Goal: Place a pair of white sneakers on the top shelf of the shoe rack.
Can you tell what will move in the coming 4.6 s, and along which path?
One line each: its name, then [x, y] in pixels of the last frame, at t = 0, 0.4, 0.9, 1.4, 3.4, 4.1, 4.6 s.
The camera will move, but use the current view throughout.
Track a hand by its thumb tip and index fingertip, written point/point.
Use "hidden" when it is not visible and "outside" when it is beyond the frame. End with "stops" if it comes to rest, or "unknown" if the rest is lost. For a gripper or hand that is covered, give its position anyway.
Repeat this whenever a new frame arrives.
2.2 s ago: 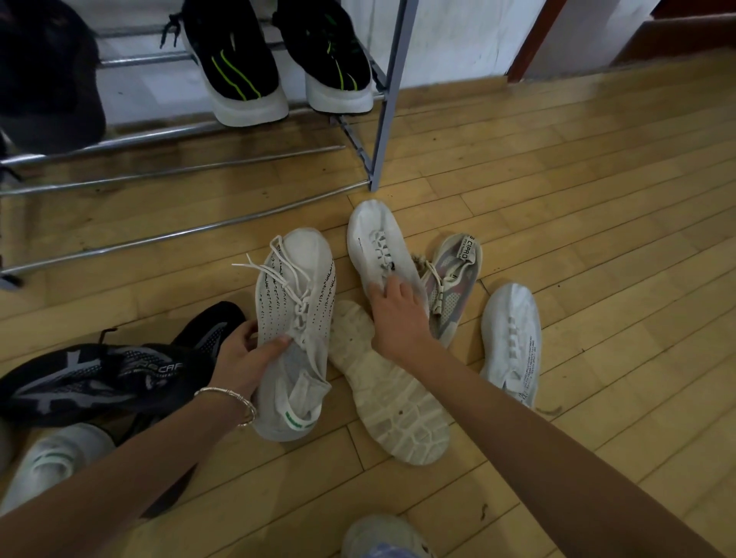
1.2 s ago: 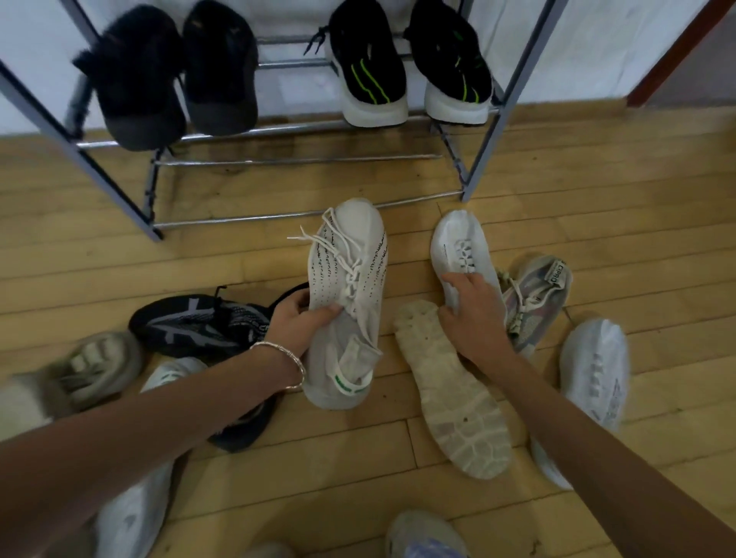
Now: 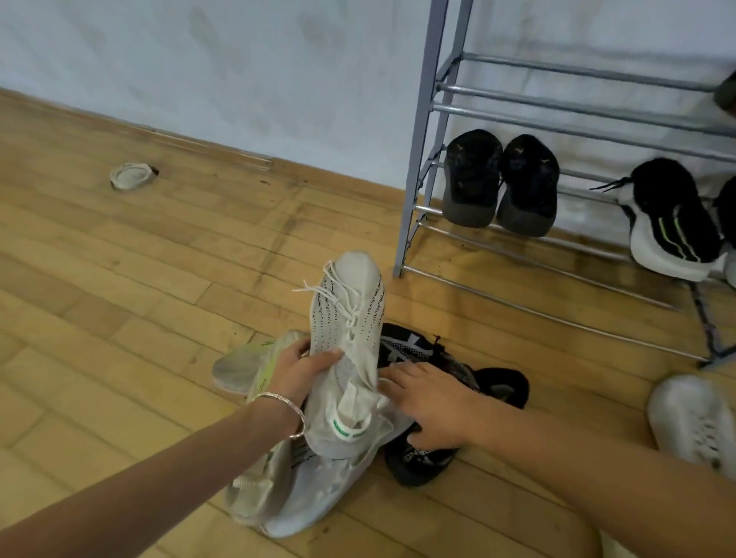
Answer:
white knit sneaker with green heel stripe: [345, 351] [336, 353] [355, 352] [429, 368] [679, 221] [545, 70] [529, 81]
white knit sneaker with green heel stripe: [325, 477] [327, 477] [440, 442] [593, 389] outside [687, 56] [673, 57]
left hand: [344, 356]/[337, 342] [332, 357]/[329, 342] [355, 355]/[349, 342] [432, 371]/[423, 355] [683, 218]/[638, 216] [520, 45]/[513, 32] [541, 48]/[540, 43]
right hand: [405, 424]/[371, 373] [391, 442]/[357, 385] [494, 442]/[463, 367] [625, 462]/[666, 410] outside [627, 170]/[651, 86] [627, 134]/[679, 36]

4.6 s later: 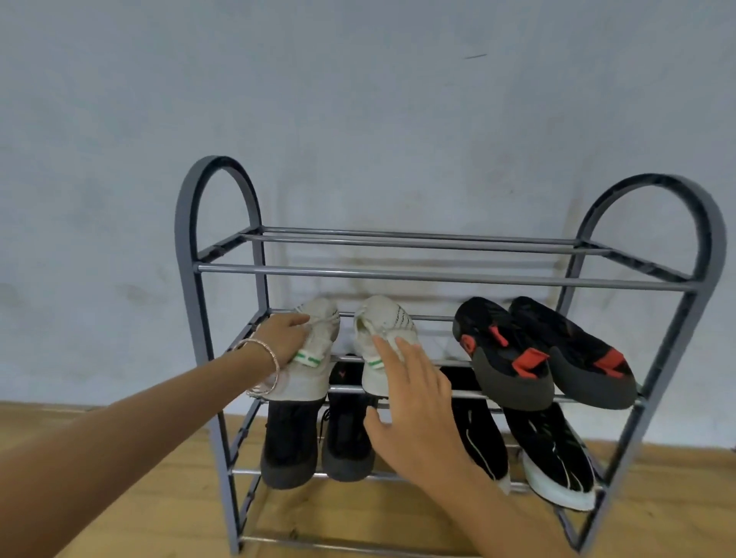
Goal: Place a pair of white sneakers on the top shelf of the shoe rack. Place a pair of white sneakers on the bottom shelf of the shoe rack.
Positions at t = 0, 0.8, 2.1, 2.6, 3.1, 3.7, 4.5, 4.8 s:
white knit sneaker with green heel stripe: [301, 351] [323, 409] [323, 409] [323, 409] [323, 409] [323, 409] hidden hidden
white knit sneaker with green heel stripe: [385, 339] [398, 366] [398, 366] [398, 366] [398, 366] hidden hidden hidden
white sneaker with black lettering: outside outside outside outside outside [466, 505] [455, 508] [457, 512]
white sneaker with black lettering: outside outside outside outside outside [525, 507] [516, 515] [514, 514]
left hand: [304, 326]/[309, 316] outside outside outside outside outside/[485, 523] outside/[476, 526] outside/[481, 526]
right hand: [371, 403]/[376, 333] outside outside outside outside outside/[523, 546] outside/[515, 538] outside/[514, 529]

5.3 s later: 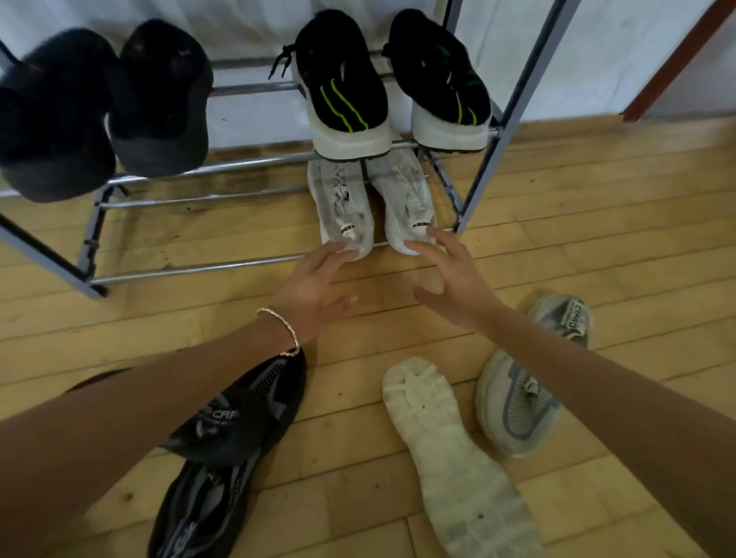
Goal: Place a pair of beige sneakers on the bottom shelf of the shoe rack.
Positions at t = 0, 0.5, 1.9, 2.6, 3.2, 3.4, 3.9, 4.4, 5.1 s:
beige sneaker with grey mesh panels: [460, 466] [467, 475] [418, 384] stops
beige sneaker with grey mesh panels: [534, 377] [534, 377] [534, 377] [531, 375] [528, 371] [528, 370] [550, 363] [564, 399] [502, 399]
left hand: [356, 295]/[355, 247] [428, 417]/[420, 350] [392, 488]/[416, 443] [417, 501]/[403, 464] [411, 503]/[405, 465] [408, 500]/[404, 461] [411, 499]/[404, 462] [399, 493]/[402, 459] [403, 490]/[404, 457]
right hand: [412, 287]/[406, 241] [500, 370]/[487, 335] [502, 383]/[488, 358] [569, 355]/[538, 333] [625, 346]/[573, 329] [604, 332]/[556, 323] [642, 369]/[611, 365] [568, 471]/[586, 486] [466, 492]/[485, 443]

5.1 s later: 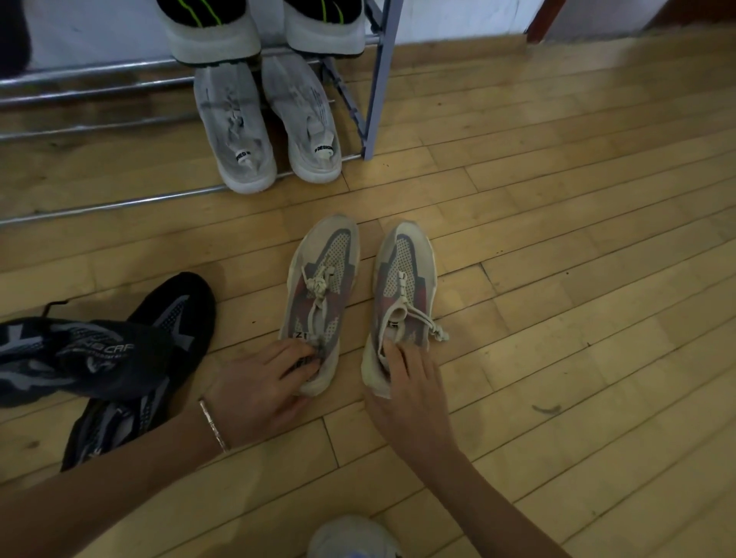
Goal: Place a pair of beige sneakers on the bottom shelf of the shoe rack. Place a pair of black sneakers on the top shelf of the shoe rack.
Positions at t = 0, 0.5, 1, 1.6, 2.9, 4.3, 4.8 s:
beige sneaker with grey mesh panels: [320, 301] [317, 302] [309, 297] [226, 284] outside outside outside
beige sneaker with grey mesh panels: [400, 305] [399, 307] [400, 298] [365, 292] [70, 133] [51, 152] [51, 152]
black sneaker with grey pattern: [69, 360] [69, 360] [69, 360] [69, 360] [69, 360] [51, 357] [47, 359]
black sneaker with grey pattern: [144, 368] [144, 368] [144, 368] [144, 368] [144, 368] [144, 368] [115, 409]
left hand: [311, 390]/[314, 366] [308, 390]/[321, 346] [307, 397]/[327, 340] [283, 374]/[292, 320] [41, 259]/[24, 205] [81, 388]/[65, 397] [74, 443]/[75, 401]
right hand: [370, 386]/[386, 343] [377, 391]/[394, 340] [394, 389]/[398, 330] [403, 376]/[390, 308] [134, 205]/[95, 159] [97, 347]/[132, 322] [98, 351]/[126, 305]

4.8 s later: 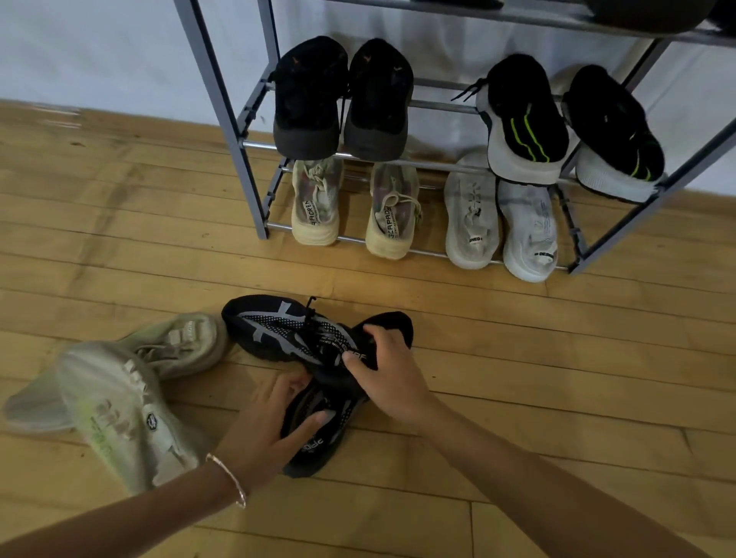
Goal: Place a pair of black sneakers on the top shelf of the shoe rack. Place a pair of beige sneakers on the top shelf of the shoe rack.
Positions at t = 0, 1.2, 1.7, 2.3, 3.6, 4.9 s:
black sneaker with grey pattern: [299, 337] [336, 321] [473, 411] [461, 414] hidden hidden
black sneaker with grey pattern: [339, 400] [337, 399] [357, 390] [384, 368] hidden hidden
left hand: [326, 416]/[318, 380] [283, 504]/[325, 440] [311, 511]/[351, 437] [395, 430]/[407, 352] unknown
right hand: [345, 350]/[362, 322] [403, 392]/[384, 352] [445, 516]/[454, 452] [423, 503]/[429, 455] unknown

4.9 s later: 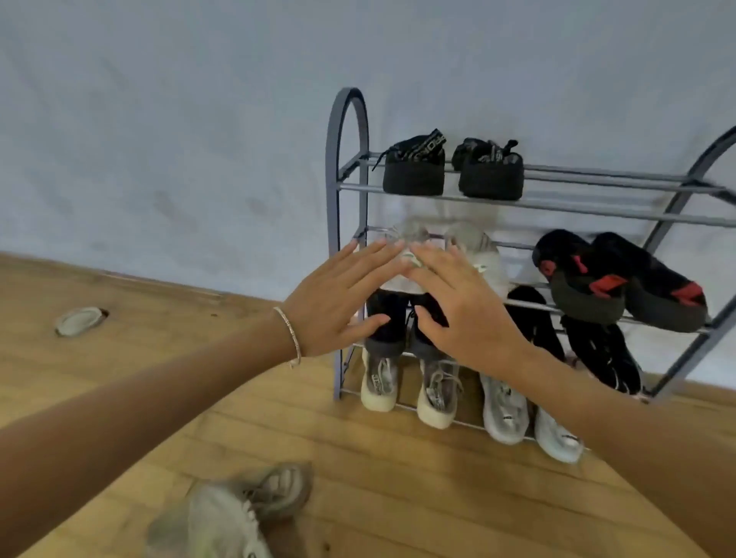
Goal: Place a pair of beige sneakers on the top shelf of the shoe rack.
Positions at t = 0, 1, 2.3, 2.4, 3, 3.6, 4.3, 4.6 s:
beige sneaker with lime green mark: [224, 523] outside [298, 511] [294, 516] [291, 548] [300, 519] [542, 240] outside
beige sneaker with lime green mark: [255, 497] [255, 497] [342, 514] [345, 510] [353, 529] [355, 521] hidden outside
left hand: [389, 311]/[404, 255] outside outside/[294, 509] outside/[304, 515] outside outside/[324, 534] [619, 464]/[719, 267] outside
right hand: [421, 305]/[404, 264] outside [363, 547]/[361, 539] outside/[366, 557] outside outside/[374, 538] outside outside

